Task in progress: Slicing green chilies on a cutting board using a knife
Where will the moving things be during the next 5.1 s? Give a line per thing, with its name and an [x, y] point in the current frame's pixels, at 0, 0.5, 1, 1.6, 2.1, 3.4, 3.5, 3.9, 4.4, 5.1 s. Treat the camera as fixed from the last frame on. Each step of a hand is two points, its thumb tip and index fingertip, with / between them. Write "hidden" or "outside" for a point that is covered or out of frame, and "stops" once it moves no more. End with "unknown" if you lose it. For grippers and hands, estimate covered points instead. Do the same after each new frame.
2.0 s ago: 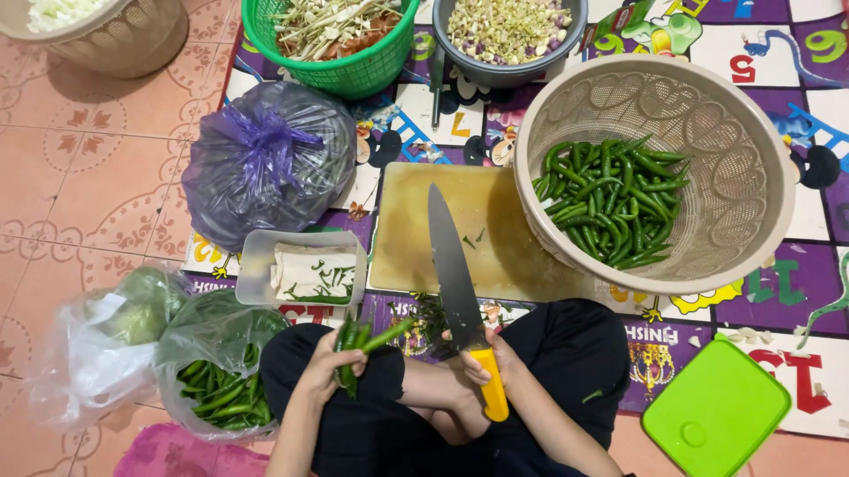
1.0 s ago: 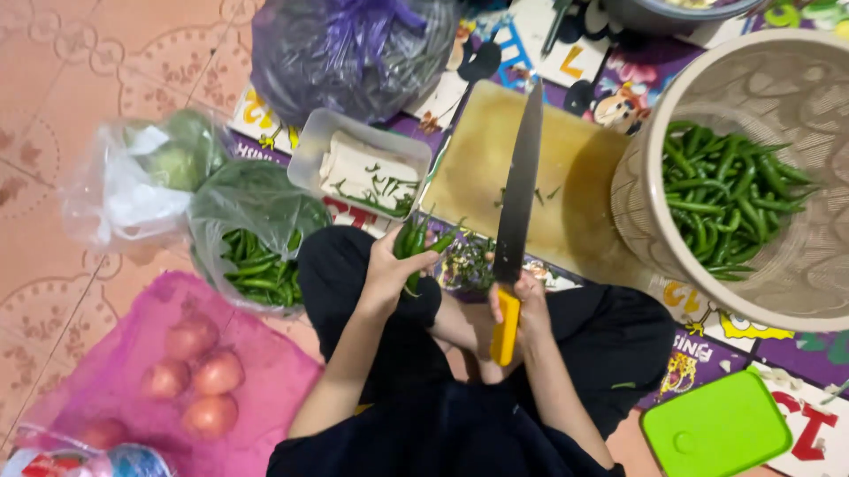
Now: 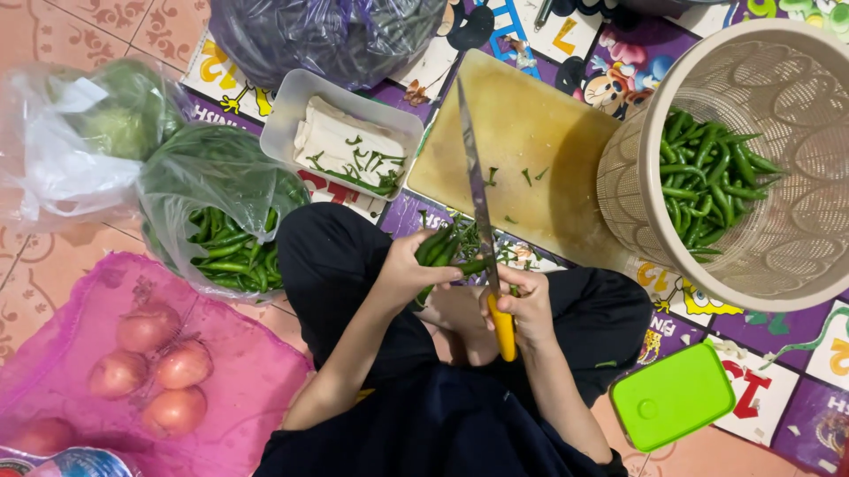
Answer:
large knife with yellow handle: [484, 228] [480, 274] [505, 214] [516, 225] [506, 222] [495, 219] [502, 223] [542, 219] [510, 222] [500, 222]
handful of green chilies: [439, 250] [443, 259] [550, 246] [545, 199] [456, 236] [628, 194] [537, 220] [477, 236] [493, 254] [636, 227]
left hand: [459, 277]/[451, 249] [460, 279]/[448, 269] [575, 270]/[561, 230] [578, 200]/[564, 192] [484, 252]/[473, 236] [664, 181]/[644, 197] [563, 215]/[555, 201] [494, 244]/[487, 228] [509, 266]/[507, 246] [659, 229]/[654, 211]
right hand: [503, 302]/[485, 259] [491, 302]/[486, 278] [517, 251]/[495, 258] [527, 247]/[506, 256] [515, 296]/[507, 243] [500, 258]/[491, 262] [506, 261]/[491, 253] [539, 292]/[525, 244] [521, 293]/[519, 244] [502, 268]/[493, 265]

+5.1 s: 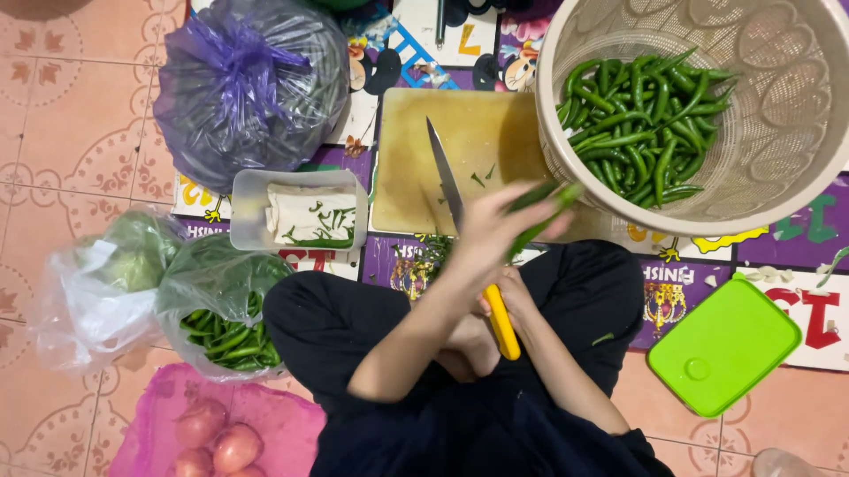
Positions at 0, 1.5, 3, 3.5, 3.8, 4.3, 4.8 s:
large knife with yellow handle: [464, 236] [474, 215] [472, 224] stops
handful of green chilies: [539, 209] [426, 285] hidden hidden hidden hidden hidden
handful of green chilies: hidden hidden hidden hidden hidden [205, 303] [214, 363]
left hand: [554, 206]/[555, 188] [446, 272]/[440, 264] [234, 298]/[185, 291] [213, 280]/[186, 281] [200, 307]/[176, 295] [215, 307]/[188, 300] [228, 364]/[242, 354]
right hand: [479, 278]/[472, 277] [489, 298]/[465, 274] [486, 255]/[465, 254] stops

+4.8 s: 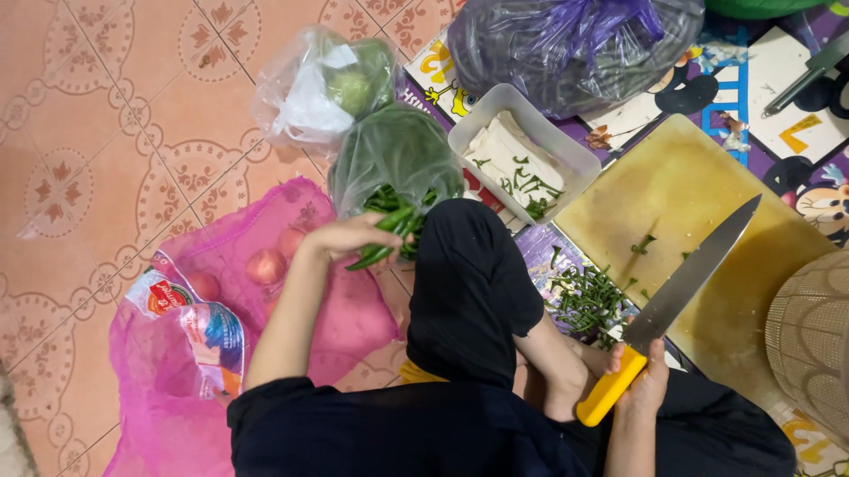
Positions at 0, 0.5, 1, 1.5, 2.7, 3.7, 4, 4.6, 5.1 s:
large knife with yellow handle: [667, 305] [707, 303] [672, 299] [658, 307] [712, 336] [765, 319] [726, 328] [681, 324] [653, 320]
handful of green chilies: [387, 233] [553, 265] [610, 310] [621, 333] [644, 237] [642, 293] [658, 338] outside [599, 226]
left hand: [398, 244]/[409, 244] [559, 291]/[553, 278] [618, 335]/[609, 309] [628, 342]/[630, 327] [666, 237]/[660, 230] [659, 317]/[672, 309] [671, 356]/[684, 348] outside [622, 209]/[617, 191]
right hand: [661, 338]/[634, 318] [670, 371]/[646, 332] [661, 405]/[666, 337] [659, 401]/[651, 340] [693, 380]/[662, 370] [732, 406]/[681, 371] [738, 401]/[655, 402] [648, 365]/[625, 366] [643, 353]/[624, 350]

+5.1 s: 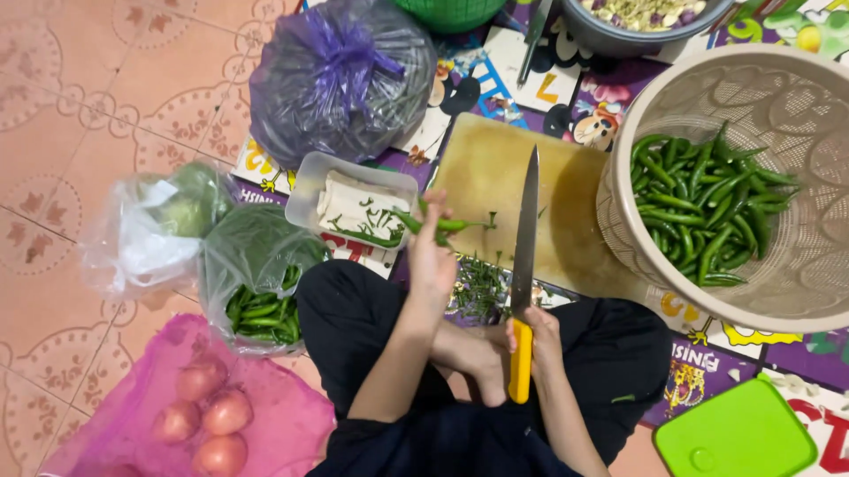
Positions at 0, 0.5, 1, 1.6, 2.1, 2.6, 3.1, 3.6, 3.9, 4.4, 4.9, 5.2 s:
large knife with yellow handle: [523, 276] [503, 238] [538, 258] [524, 263] [519, 266] [513, 269] [516, 274] [520, 274] [522, 267] [521, 257] [545, 260] [532, 269]
handful of green chilies: [430, 225] [447, 265] [468, 300] [470, 279] [465, 265] [480, 272] [501, 328] [733, 266] [448, 246] [464, 277] [481, 304] [483, 304]
left hand: [436, 205]/[430, 193] [463, 254]/[459, 239] [496, 305]/[503, 285] [488, 286]/[491, 281] [482, 268]/[477, 259] [494, 274]/[492, 266] [517, 333]/[516, 301] [758, 288]/[763, 215] [487, 235]/[486, 231] [493, 288]/[483, 270] [519, 307]/[511, 301] [514, 315]/[507, 303]
right hand: [528, 306]/[516, 311] [506, 304]/[501, 269] [566, 313]/[529, 338] [540, 312]/[508, 332] [533, 303]/[499, 331] [528, 298]/[497, 326] [525, 298]/[509, 314] [533, 289]/[520, 297] [529, 299]/[517, 303] [521, 329]/[505, 306] [544, 333]/[518, 309] [539, 323]/[516, 311]

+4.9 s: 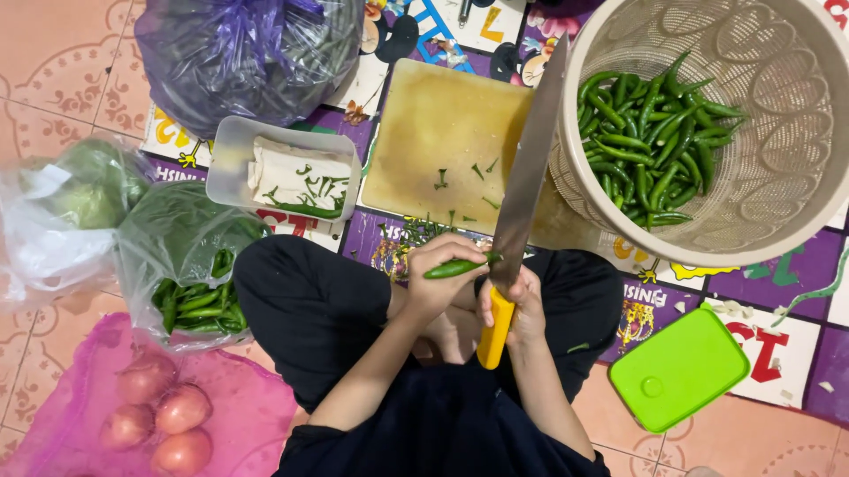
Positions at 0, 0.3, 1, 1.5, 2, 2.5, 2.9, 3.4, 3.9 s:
large knife with yellow handle: [516, 215] [503, 226] [478, 228] [471, 240] [484, 236] [489, 239] [492, 246] stops
handful of green chilies: [454, 268] [455, 267] [591, 222] hidden hidden hidden hidden hidden hidden
left hand: [493, 267]/[485, 261] [489, 276]/[481, 264] [640, 220]/[627, 189] [394, 268]/[391, 255] [237, 268]/[202, 255] [246, 273]/[216, 252] [202, 250]/[194, 251] [205, 284]/[193, 253] [156, 282]/[154, 273]
right hand: [520, 290]/[492, 269] [514, 280]/[489, 270] [491, 257]/[487, 267] [478, 266]/[473, 271] [486, 260]/[481, 260] [491, 260]/[490, 257] [493, 265]/[491, 265] [489, 271]/[487, 269] [489, 272]/[488, 267]

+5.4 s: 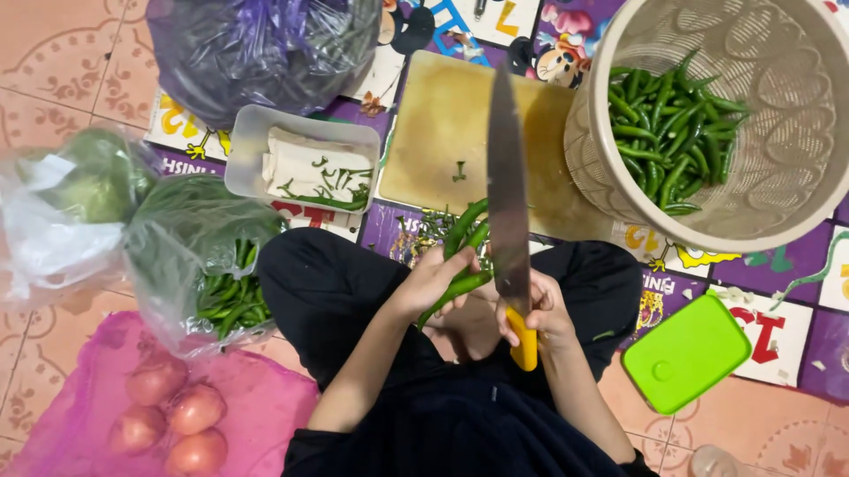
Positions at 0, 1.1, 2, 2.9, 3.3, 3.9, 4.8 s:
large knife with yellow handle: [509, 228] [401, 285] [515, 229] [524, 228] [526, 233] [521, 227] [477, 288]
handful of long green chilies: [459, 262] [466, 254] [439, 285] [448, 268] [463, 265] [456, 254] [420, 273]
left hand: [462, 247]/[473, 267] [454, 256]/[461, 272] [443, 279]/[448, 305] [444, 256]/[464, 264] [457, 261]/[461, 265] [453, 250]/[456, 272] [420, 263]/[422, 288]
right hand: [533, 325]/[499, 284] [471, 349]/[481, 283] [516, 311]/[490, 264] [531, 325]/[508, 260] [526, 314]/[517, 265] [521, 279]/[509, 270] [481, 296]/[465, 268]

